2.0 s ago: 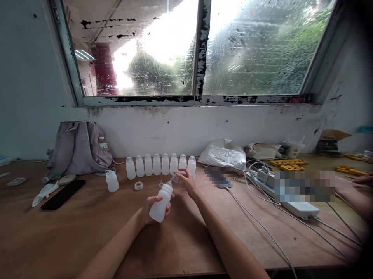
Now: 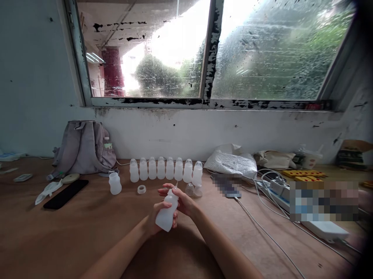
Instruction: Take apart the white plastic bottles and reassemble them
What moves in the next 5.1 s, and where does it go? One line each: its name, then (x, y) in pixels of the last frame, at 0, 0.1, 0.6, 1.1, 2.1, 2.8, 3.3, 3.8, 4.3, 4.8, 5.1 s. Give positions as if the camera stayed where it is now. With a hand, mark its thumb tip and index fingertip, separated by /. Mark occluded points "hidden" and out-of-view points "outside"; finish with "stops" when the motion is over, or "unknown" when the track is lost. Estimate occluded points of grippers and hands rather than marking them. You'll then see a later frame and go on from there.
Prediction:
white plastic bottle body: (167, 215) (166, 215) (165, 211) (163, 198) (163, 211) (165, 212) (160, 198) (141, 181) (126, 179) stops
white screw ring: (173, 195) (173, 195) (172, 193) (167, 189) (170, 192) (174, 194) (177, 190) (174, 196) (170, 202) (167, 205) (167, 205)
clear silicone nipple: hidden hidden (175, 185) (174, 185) (173, 185) (176, 188) (180, 187) (177, 192) (171, 198) (168, 200) (168, 200)
left hand: (170, 204)/(178, 208) (170, 204)/(179, 207) (168, 198)/(177, 204) (166, 201)/(162, 192) (167, 202)/(173, 204) (168, 194)/(175, 201) (167, 197)/(163, 187) (146, 179)/(141, 174) (131, 177)/(125, 175) (128, 175)/(124, 168) (141, 180)/(142, 171)
right hand: (173, 190)/(166, 187) (172, 190)/(167, 194) (175, 186)/(166, 193) (163, 191)/(170, 195) (177, 180)/(175, 187) (176, 184)/(175, 188) (180, 182)/(179, 182) (175, 187)/(176, 188) (169, 192)/(169, 195) (165, 204)/(164, 200) (167, 202)/(165, 202)

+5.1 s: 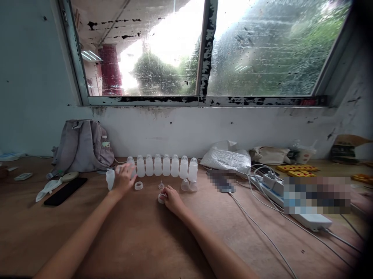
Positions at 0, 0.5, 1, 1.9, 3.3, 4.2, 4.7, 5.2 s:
white plastic bottle body: (131, 166) (131, 166) (131, 166) (131, 166) (138, 164) (159, 197) (158, 203) (158, 201)
clear dome bottle cap: (131, 160) (131, 160) (131, 160) (131, 160) (132, 157) (160, 179) (164, 182) (165, 181)
white screw ring: (161, 198) (159, 195) (152, 189) (145, 187) stops
clear silicone nipple: (163, 195) (163, 192) (169, 186) (168, 186) (166, 186) hidden hidden hidden
left hand: (137, 176)/(138, 167) (165, 199)/(164, 192) (155, 192)/(153, 186) (151, 190)/(146, 181) (138, 160)/(134, 154) (167, 195)/(162, 186) (161, 193)/(168, 195) (162, 192)/(170, 193)
right hand: (163, 197)/(161, 196) (165, 192)/(161, 192) (170, 186)/(168, 181) (170, 186)/(167, 183) (172, 185)/(167, 181) (170, 176)/(165, 174) (168, 176)/(161, 181) (169, 175)/(162, 181)

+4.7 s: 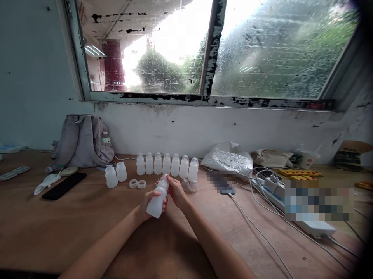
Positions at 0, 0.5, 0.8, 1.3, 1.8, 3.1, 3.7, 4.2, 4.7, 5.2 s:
white plastic bottle body: (157, 202) (157, 201) (158, 204) (158, 200) (161, 204) (154, 205) (159, 205) (158, 193) (147, 179) (131, 168)
clear dome bottle cap: (164, 181) (165, 180) (175, 177) (177, 183) hidden (178, 183) stops
left hand: (161, 192)/(168, 194) (162, 191)/(169, 192) (165, 197)/(170, 193) (164, 193)/(167, 189) (169, 197)/(170, 192) (155, 194)/(165, 197) (160, 185)/(173, 194) (165, 196)/(162, 184) (150, 179)/(146, 172) (134, 165)/(132, 160)
right hand: (168, 175)/(160, 180) (169, 175)/(162, 180) (176, 172)/(176, 172) (176, 181)/(174, 177) (170, 178)/(168, 175) (166, 182)/(163, 185) (174, 177)/(171, 177) (171, 179)/(170, 182) (172, 182)/(169, 184) (167, 187)/(165, 188)

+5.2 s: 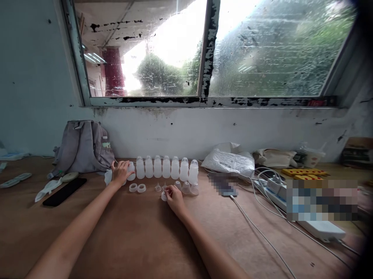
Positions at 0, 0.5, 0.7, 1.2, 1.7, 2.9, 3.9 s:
white screw ring: (165, 196) (163, 194) (161, 197) (157, 195) (155, 189) (149, 185) (147, 185)
clear silicone nipple: (167, 192) (165, 192) (163, 195) (159, 194) (157, 190) (170, 186) (166, 185)
left hand: (133, 169)/(131, 164) (142, 175)/(142, 174) (154, 190)/(155, 190) (157, 200)/(160, 191) (157, 196)/(158, 188) (150, 189)/(152, 182) (149, 187)/(151, 182)
right hand: (167, 190)/(165, 191) (165, 193)/(163, 190) (162, 196)/(162, 196) (158, 197)/(161, 196) (159, 190)/(160, 192) (171, 185)/(169, 185) (167, 184)/(165, 182)

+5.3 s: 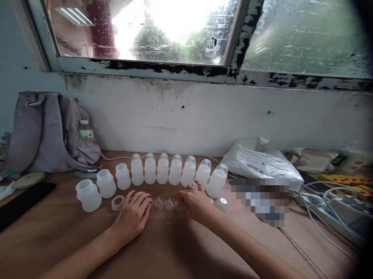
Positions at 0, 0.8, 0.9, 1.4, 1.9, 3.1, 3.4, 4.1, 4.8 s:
white plastic bottle body: (138, 171) (138, 171) (138, 171) (138, 171) (138, 171) (137, 172) (139, 170) (198, 260) outside
clear dome bottle cap: (136, 159) (136, 159) (136, 159) (136, 159) (136, 159) (136, 159) (138, 155) (209, 216) (239, 201)
white screw ring with clear nipple: hidden hidden hidden hidden hidden hidden hidden (200, 220) (209, 258)
left hand: (148, 206)/(154, 204) (147, 206)/(146, 193) (147, 206)/(146, 193) (134, 205)/(141, 186) (134, 192)/(134, 192) (138, 160)/(132, 155) (143, 157)/(134, 158) (187, 197)/(213, 221) outside
right hand: (183, 201)/(182, 204) (180, 201)/(181, 205) (181, 200)/(181, 204) (180, 200)/(182, 206) (180, 201)/(180, 205) (180, 202)/(182, 202) (185, 189)/(184, 191) (196, 189)/(194, 188) (220, 169)/(216, 183)

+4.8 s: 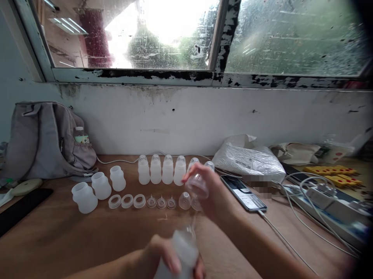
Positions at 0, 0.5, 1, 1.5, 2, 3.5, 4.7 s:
white plastic bottle body: (175, 265) (173, 262) (174, 262) (178, 252) (150, 209) (152, 219) (130, 175)
clear dome bottle cap: (197, 186) (219, 173) (226, 194) (224, 201) stops
white screw ring with clear nipple: (186, 240) (178, 224) (180, 224) (182, 214) (168, 199) (177, 200) (173, 211)
left hand: (180, 267)/(199, 274) (184, 241)/(189, 235) (187, 236)/(190, 227) (188, 234)/(187, 213) (169, 208)/(163, 194) (169, 233)/(169, 212) (136, 177)/(131, 168)
right hand: (196, 164)/(193, 177) (211, 173)/(211, 173) (222, 197)/(223, 192) (204, 181)/(216, 188) (173, 206)/(172, 199) (189, 189)/(189, 192) (179, 202)/(177, 205)

